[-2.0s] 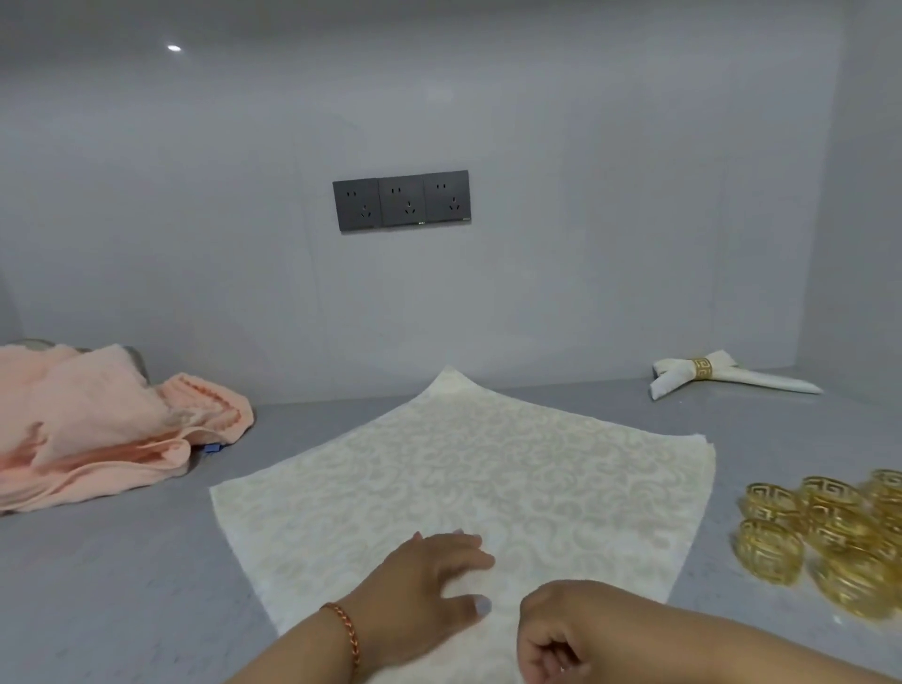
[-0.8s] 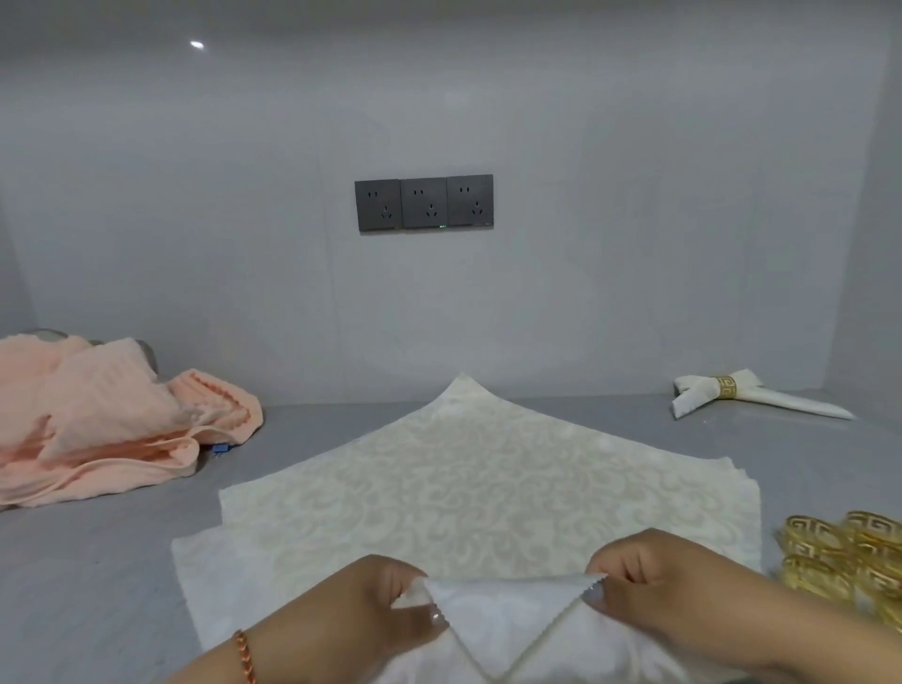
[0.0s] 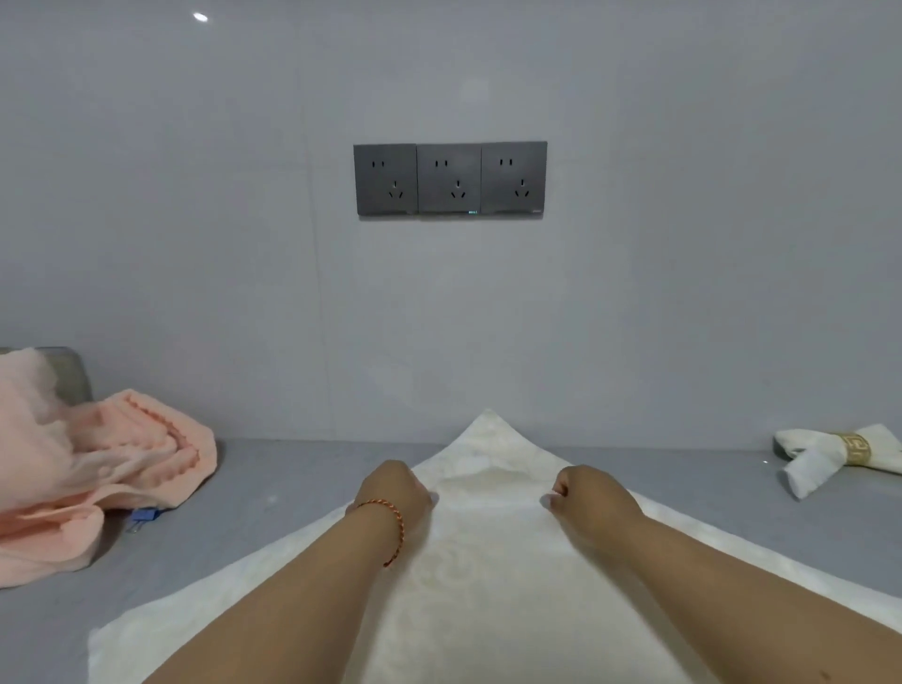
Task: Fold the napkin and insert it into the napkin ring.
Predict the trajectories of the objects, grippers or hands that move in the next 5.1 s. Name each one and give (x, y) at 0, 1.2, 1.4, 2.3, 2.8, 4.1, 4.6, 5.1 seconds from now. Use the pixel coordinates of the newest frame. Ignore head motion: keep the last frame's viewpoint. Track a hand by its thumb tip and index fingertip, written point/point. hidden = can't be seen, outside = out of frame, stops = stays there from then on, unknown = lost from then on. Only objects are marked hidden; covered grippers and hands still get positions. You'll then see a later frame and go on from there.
cream patterned cloth napkin: (493, 599) (493, 574) (493, 573) (498, 594) (496, 607) (501, 610) (501, 635) (509, 643)
left hand: (433, 492)/(413, 499) (456, 478)/(450, 470) (438, 481)/(454, 478) (460, 494)/(462, 490) (459, 483)/(463, 500) (458, 537)/(455, 525) (460, 532)/(456, 520) (450, 545)/(445, 555)
right hand: (549, 494)/(572, 502) (506, 476)/(511, 468) (520, 480)/(501, 466) (501, 492)/(512, 488) (510, 494)/(519, 502) (516, 528)/(520, 514) (537, 514)/(529, 516) (544, 539)/(537, 542)

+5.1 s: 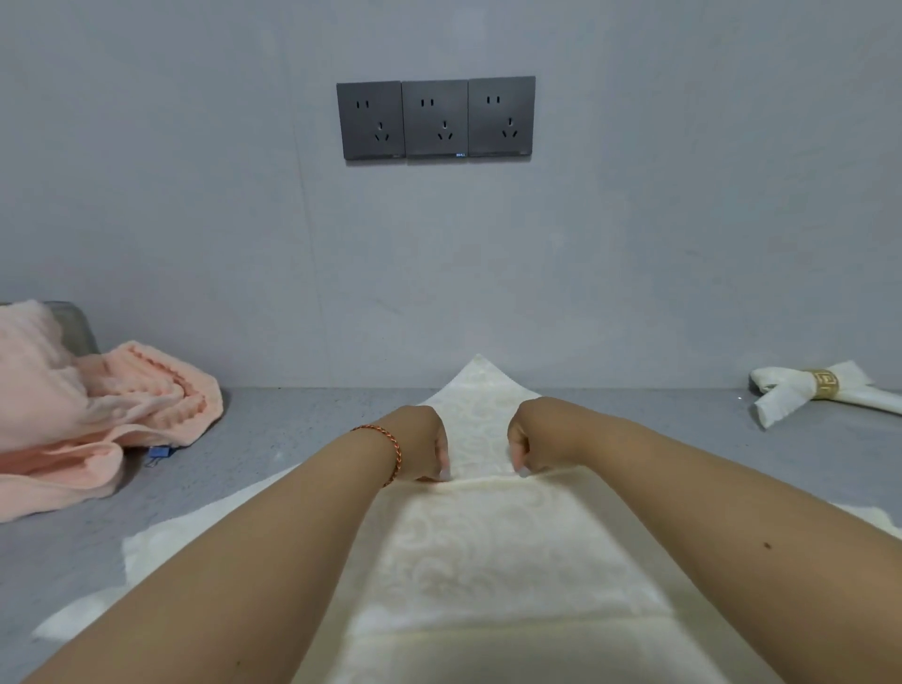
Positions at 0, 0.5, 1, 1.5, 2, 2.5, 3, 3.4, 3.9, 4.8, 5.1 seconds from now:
cream patterned cloth napkin: (493, 550) (498, 545) (501, 556) (491, 559) (493, 572) (492, 565) (495, 581) (496, 580) (500, 595) (514, 627) (484, 638)
left hand: (441, 471)/(435, 479) (436, 473)/(444, 472) (438, 497)/(427, 501) (420, 505)/(432, 505) (440, 522)/(431, 525) (435, 529)/(429, 524) (451, 548)/(435, 544) (440, 557)/(439, 546) (454, 575)/(438, 560) outside/(490, 593) outside/(480, 597)
right hand: (526, 465)/(520, 468) (550, 462)/(534, 468) (540, 488)/(535, 491) (559, 490)/(545, 499) (538, 525)/(555, 518) (569, 519)/(560, 522) (540, 542)/(552, 528) (587, 531)/(568, 538) (552, 562)/(553, 553) outside/(538, 598) outside/(481, 586)

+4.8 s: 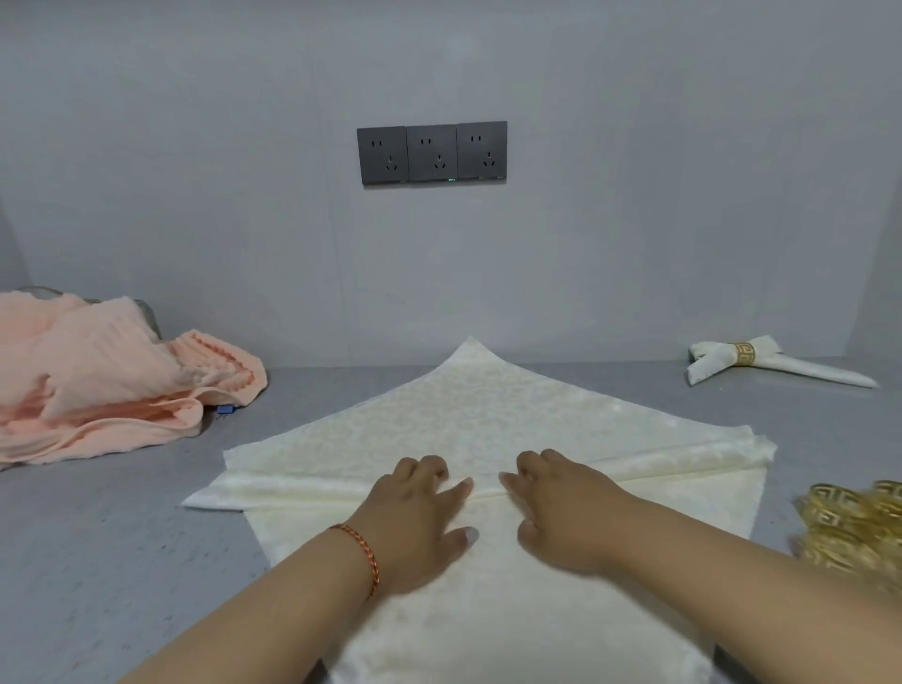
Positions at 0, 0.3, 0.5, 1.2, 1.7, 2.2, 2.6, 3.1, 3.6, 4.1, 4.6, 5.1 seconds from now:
cream patterned cloth napkin: (486, 487) (467, 491) (443, 489) (425, 488) (422, 488) (448, 496) (481, 476) (493, 491) (511, 500) (519, 500) (529, 493) (525, 485)
left hand: (472, 525)/(472, 472) (467, 520)/(466, 474) (416, 497)/(415, 502) (377, 498)/(368, 486) (358, 475)/(376, 495) (402, 481)/(392, 473) (456, 454)/(444, 465) (466, 474)/(463, 479) (462, 462)/(468, 480) (482, 501)/(499, 455) (466, 542)/(480, 529) (469, 532)/(490, 501)
right hand: (519, 513)/(503, 474) (475, 519)/(466, 467) (459, 518)/(458, 473) (403, 535)/(391, 474) (405, 537)/(396, 478) (415, 459)/(434, 485) (453, 458)/(466, 466) (493, 474)/(521, 482) (490, 473)/(513, 490) (509, 482)/(526, 489) (564, 477)/(595, 470) (577, 432)/(566, 456)

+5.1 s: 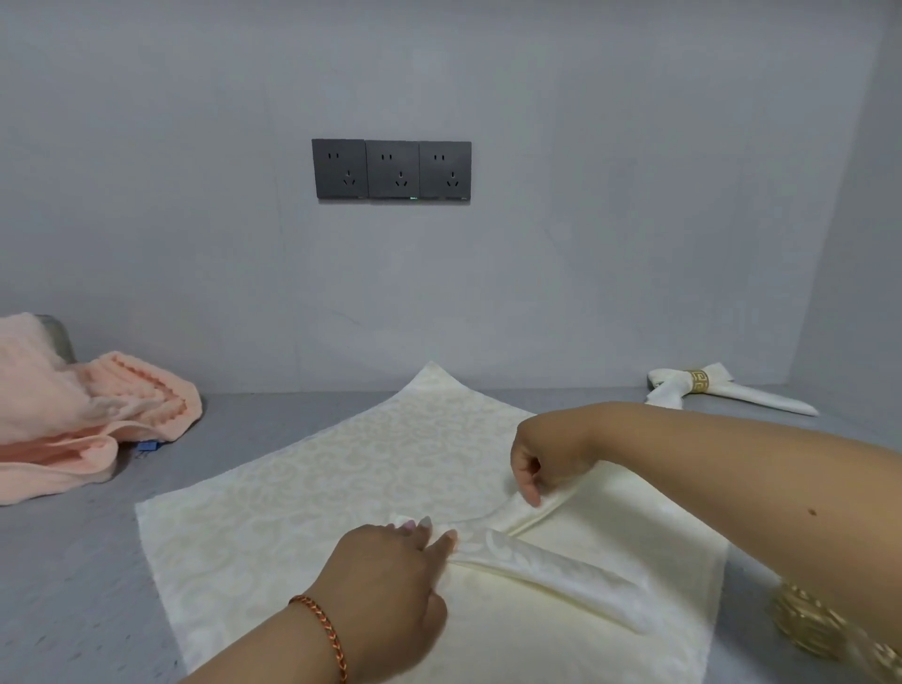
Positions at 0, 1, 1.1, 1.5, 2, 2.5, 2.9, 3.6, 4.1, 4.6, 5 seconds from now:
cream patterned cloth napkin: (490, 539) (463, 540) (465, 539) (467, 542) (461, 558) (488, 548) (548, 558) (555, 533) (478, 496) (454, 518) (463, 545)
gold napkin ring: (812, 543) (812, 543) (812, 543) (812, 543) (812, 543) (812, 543) (802, 543) (785, 542) (734, 496) (663, 541) (647, 549)
left hand: (428, 603)/(452, 557) (444, 511)/(416, 530) (450, 513)/(410, 524) (450, 544)/(439, 508) (448, 553)/(450, 529) (475, 529)/(487, 525) (529, 550)/(569, 544) (528, 533)/(565, 517) (451, 507)/(493, 477) (416, 537)/(456, 508) (439, 558)/(480, 529)
right hand: (545, 476)/(534, 503) (474, 517)/(501, 518) (478, 511)/(506, 513) (477, 519)/(490, 515) (469, 537)/(478, 530) (496, 517)/(497, 521) (573, 489)/(572, 491) (815, 570)/(744, 529) (749, 546)/(734, 480) (677, 599)/(680, 533) (653, 603)/(661, 530)

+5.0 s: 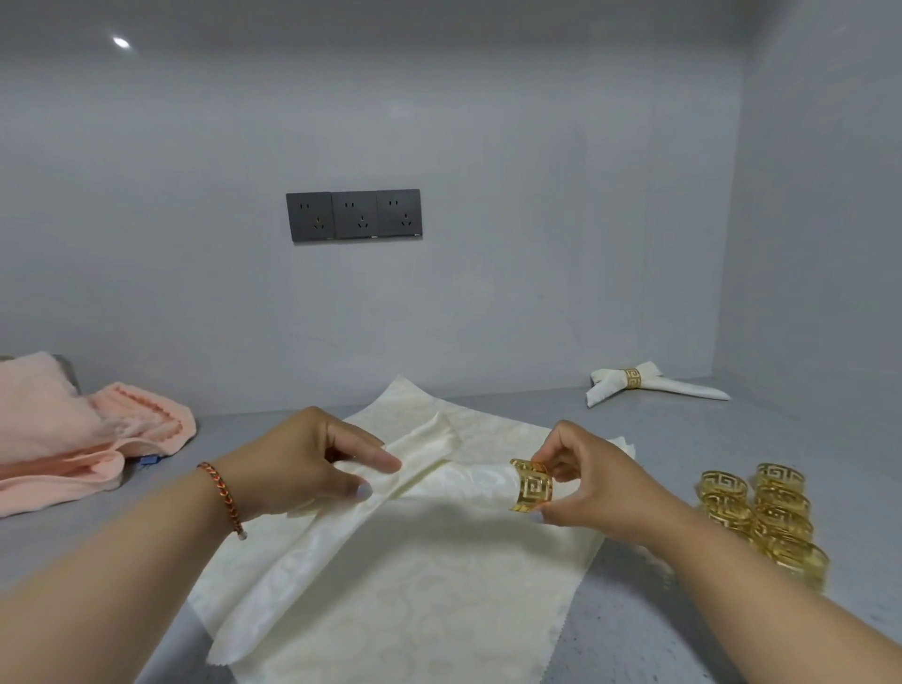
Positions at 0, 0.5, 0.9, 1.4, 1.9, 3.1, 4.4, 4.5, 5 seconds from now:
cream patterned cloth napkin: (388, 482) (389, 494) (413, 502) (416, 528) (416, 533) (419, 509) (424, 508) stops
gold napkin ring: (530, 485) (517, 481) (493, 482) (484, 502) (476, 508) (466, 488) (474, 488) (475, 495) (451, 493)
left hand: (372, 494)/(398, 468) (380, 503)/(405, 473) (380, 521)/(423, 480) (375, 547)/(435, 513) (374, 549)/(437, 516) (372, 530)/(424, 490) (386, 528)/(438, 487) stops
right hand: (529, 519)/(536, 468) (519, 509)/(525, 458) (487, 511)/(507, 468) (485, 533)/(492, 479) (481, 535)/(476, 482) (519, 497)/(541, 497) (493, 506)/(470, 459) (490, 516)/(471, 469) (473, 480)/(471, 460)

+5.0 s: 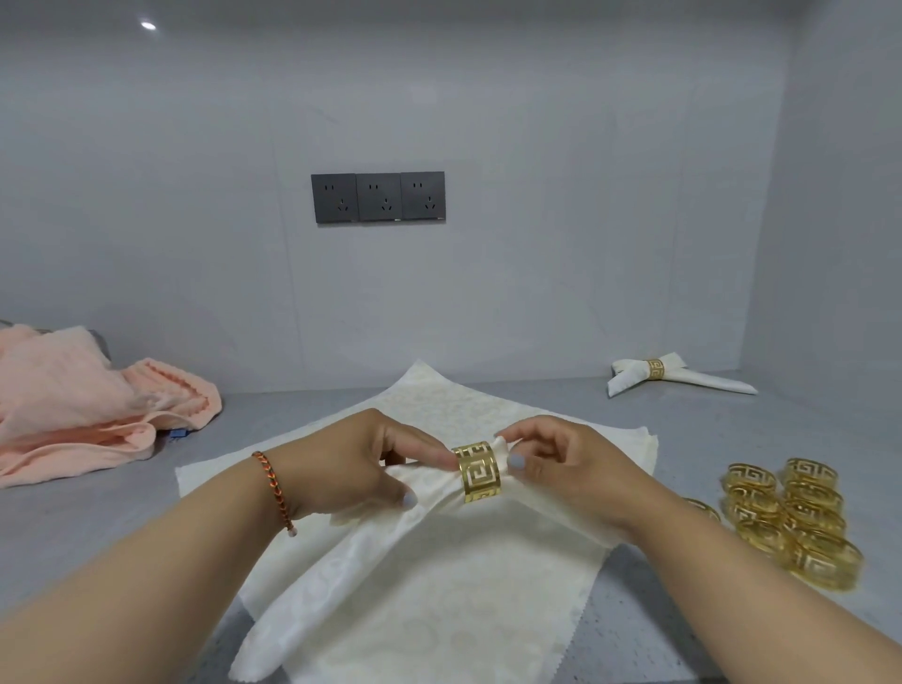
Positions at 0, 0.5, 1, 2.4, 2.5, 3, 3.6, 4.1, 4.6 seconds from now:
cream patterned cloth napkin: (451, 485) (462, 474) (469, 468) (471, 428) (471, 424) (534, 370) (684, 370) (665, 367) (667, 371)
gold napkin ring: (478, 471) (488, 464) (479, 461) (471, 425) (473, 422) (534, 367) (685, 367) (667, 366) (668, 370)
left hand: (414, 503)/(464, 464) (432, 491)/(465, 442) (487, 462)/(461, 469) (443, 460)/(422, 401) (451, 441)/(416, 396) (490, 382)/(467, 361) (651, 386)/(636, 360) (655, 372)/(630, 360) (638, 374)/(631, 363)
right hand: (498, 461)/(495, 441) (494, 444)/(496, 467) (509, 437)/(514, 458) (527, 409)/(526, 427) (529, 405)/(530, 426) (585, 354)/(600, 360) (741, 368)/(723, 358) (705, 372)/(690, 360) (718, 373)/(703, 371)

